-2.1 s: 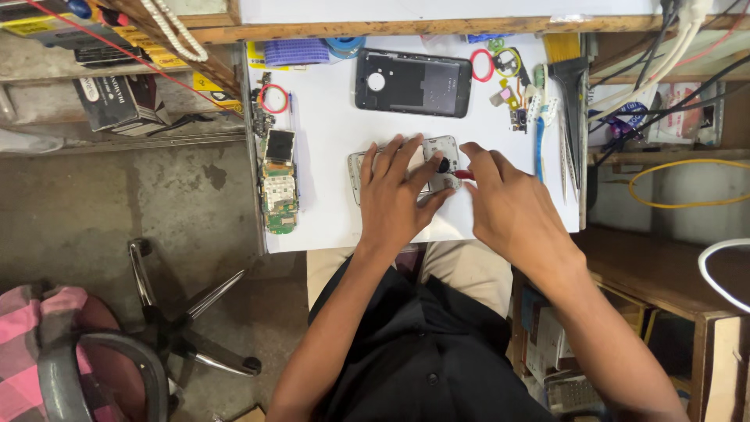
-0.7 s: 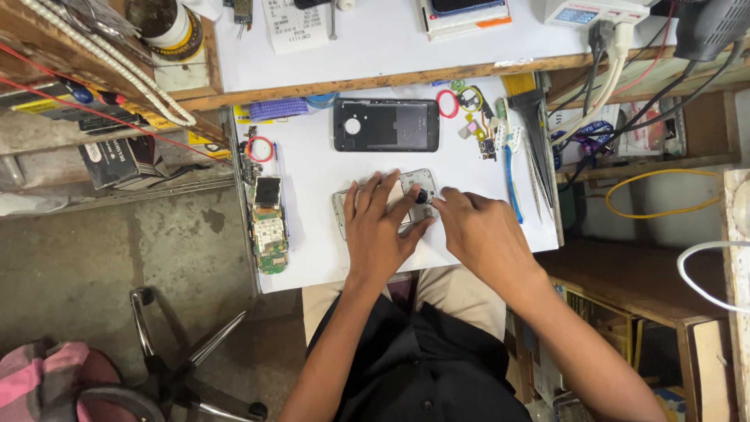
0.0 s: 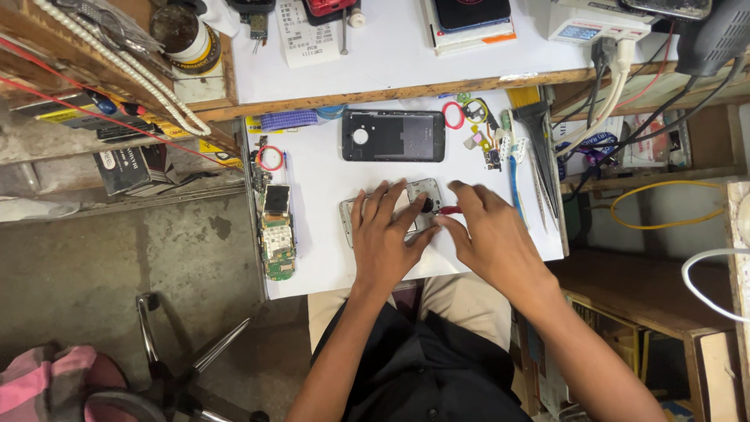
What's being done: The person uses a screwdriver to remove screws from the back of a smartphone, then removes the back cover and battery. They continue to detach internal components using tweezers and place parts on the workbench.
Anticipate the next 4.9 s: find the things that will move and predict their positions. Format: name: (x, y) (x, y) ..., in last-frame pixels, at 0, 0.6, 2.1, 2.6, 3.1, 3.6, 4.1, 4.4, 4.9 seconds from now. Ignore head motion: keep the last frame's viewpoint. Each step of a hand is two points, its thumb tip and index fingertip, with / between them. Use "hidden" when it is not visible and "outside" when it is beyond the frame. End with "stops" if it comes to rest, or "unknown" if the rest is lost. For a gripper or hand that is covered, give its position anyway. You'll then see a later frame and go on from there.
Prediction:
red screwdriver: (455, 210) (467, 198) (436, 117) (427, 163) (429, 215) (432, 221) (440, 221) (439, 230) hidden
left hand: (433, 229)/(421, 199) (423, 234)/(409, 204) (392, 238)/(377, 206) (382, 244)/(367, 212) (385, 246)/(368, 214) (392, 249)/(375, 217) (394, 250)/(375, 218) (398, 253)/(381, 221) (397, 256)/(382, 223)
right hand: (446, 218)/(453, 191) (458, 198)/(486, 170) (439, 104)/(447, 82) (413, 163)/(449, 143) (414, 219)/(449, 193) (417, 225)/(451, 197) (425, 223)/(462, 198) (424, 232)/(459, 208) (407, 256)/(423, 254)

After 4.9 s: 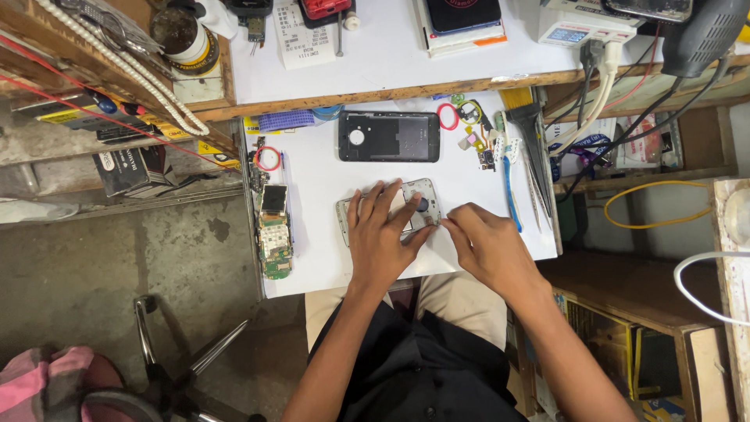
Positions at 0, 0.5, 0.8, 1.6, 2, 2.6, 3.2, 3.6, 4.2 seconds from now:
red screwdriver: hidden hidden hidden hidden (443, 232) (441, 234) (440, 235) (439, 235) (470, 210)
left hand: (429, 228)/(416, 197) (422, 231)/(408, 200) (421, 232)/(407, 200) (418, 233)/(404, 200) (419, 235)/(403, 203) (420, 238)/(404, 206) (419, 239)/(403, 207) stops
right hand: (444, 222)/(458, 220) (447, 243)/(427, 212) (438, 225)/(448, 220) (444, 239)/(433, 214) (445, 243)/(446, 214) (442, 236)/(449, 211) (443, 234)/(449, 215) (436, 241)/(438, 216) (465, 213)/(491, 180)

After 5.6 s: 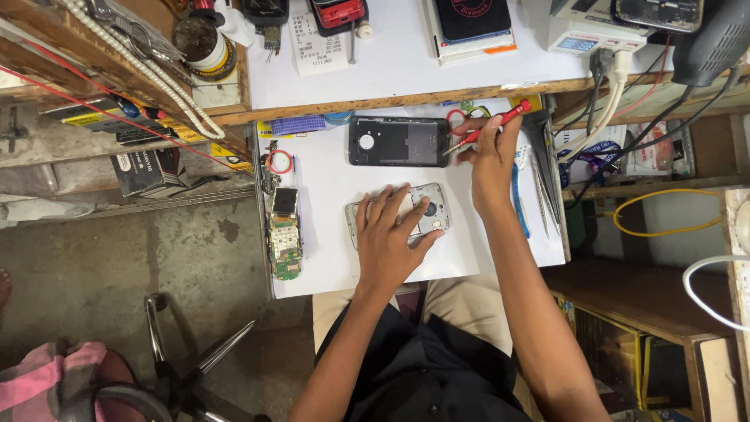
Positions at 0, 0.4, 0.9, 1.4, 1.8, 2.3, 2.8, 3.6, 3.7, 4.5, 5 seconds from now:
red screwdriver: (489, 128) (482, 173) (485, 208) (472, 203) (472, 203) (467, 203) (467, 203) (468, 204) (468, 204) (468, 204) (474, 204)
left hand: (440, 233)/(425, 203) (437, 236)/(409, 195) (437, 241)/(397, 187) (443, 254)/(392, 194) (399, 249)/(357, 196) (385, 250)/(360, 200) (387, 252)/(362, 206) (392, 254)/(368, 209) (392, 253)/(368, 206) (402, 220)/(398, 225) (388, 222)/(392, 218)
right hand: (496, 115)/(492, 103) (482, 166)/(477, 169) (466, 210)/(486, 193) (453, 205)/(471, 192) (453, 204)/(475, 194) (447, 205)/(469, 195) (446, 205)/(469, 197) (449, 205)/(470, 194) (449, 204)/(471, 194) (449, 204)/(472, 194) (452, 205)/(477, 202)

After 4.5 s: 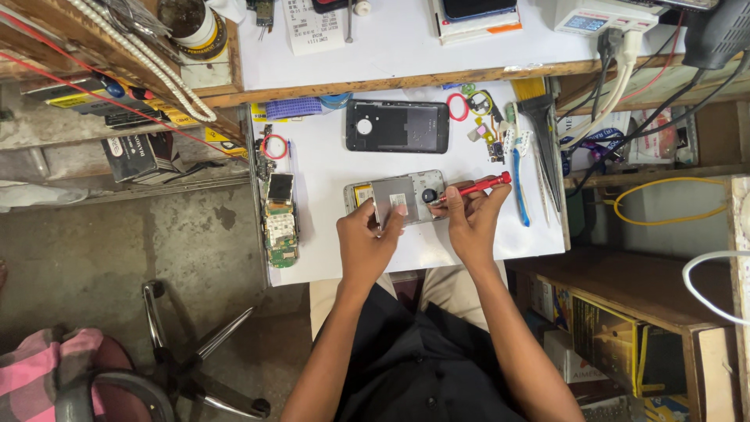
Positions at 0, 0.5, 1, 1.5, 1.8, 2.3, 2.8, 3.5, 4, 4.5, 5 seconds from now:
opened silver smartphone: (396, 200) (400, 204) (403, 203) (401, 204) (398, 205) (400, 195) (411, 190) (403, 196) (429, 189) (435, 173) (400, 200)
red screwdriver: (472, 189) (484, 188) (489, 185) (474, 183) (477, 180) (468, 173) (467, 172) (448, 177) stops
left hand: (400, 206)/(396, 212) (385, 208)/(389, 203) (388, 210)/(392, 203) (388, 211)/(386, 215) (384, 212)/(370, 224) (394, 210)/(361, 181) (415, 225)/(409, 162) (413, 232)/(405, 171) (434, 220)/(408, 162) (401, 204)/(391, 170) (370, 192)/(395, 170)
right hand: (452, 189)/(477, 178) (455, 190)/(482, 187) (460, 189)/(487, 180) (456, 183)/(482, 167) (465, 178)/(487, 167) (468, 193)/(483, 172) (461, 197)/(479, 180) (440, 233)/(444, 235) (431, 216)/(428, 209) (439, 190)/(453, 183) (424, 212)/(414, 195)

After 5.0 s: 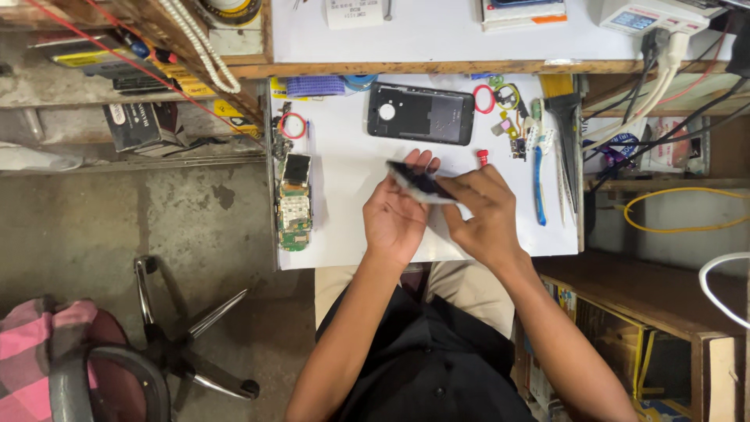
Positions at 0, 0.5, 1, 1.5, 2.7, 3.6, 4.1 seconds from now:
opened silver smartphone: (424, 185) (450, 175) (448, 175) (444, 174) (439, 174) (406, 157) (406, 162)
red screwdriver: (484, 163) (484, 163) (484, 163) (484, 163) (484, 163) (488, 182) (489, 172)
left hand: (390, 175)/(417, 155) (434, 174)/(435, 154) (434, 175)/(433, 152) (430, 174)/(431, 151) (441, 185)/(435, 164) (402, 176)/(393, 162) (402, 181)/(399, 151)
right hand: (446, 200)/(440, 181) (452, 182)/(460, 177) (450, 184)/(457, 177) (446, 181)/(456, 176) (446, 180)/(462, 170) (472, 187)/(489, 153) (466, 176)/(473, 176)

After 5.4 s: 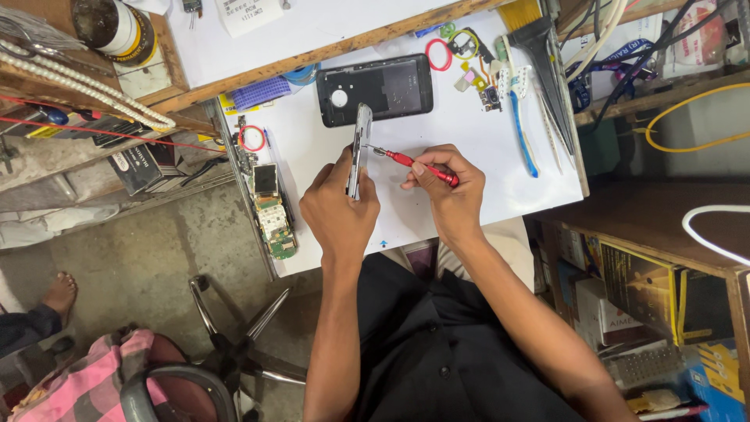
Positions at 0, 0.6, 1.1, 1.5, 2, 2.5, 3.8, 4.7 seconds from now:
red screwdriver: (415, 165) (412, 170) (411, 171) (411, 167) (412, 166) (412, 166) (405, 152) (413, 157)
right hand: (417, 166)/(416, 163) (412, 170)/(412, 168) (413, 171)/(413, 169) (415, 167)/(415, 165) (415, 167)/(414, 165) (414, 167)/(414, 167) (403, 145)/(410, 126) (407, 156)/(405, 154)

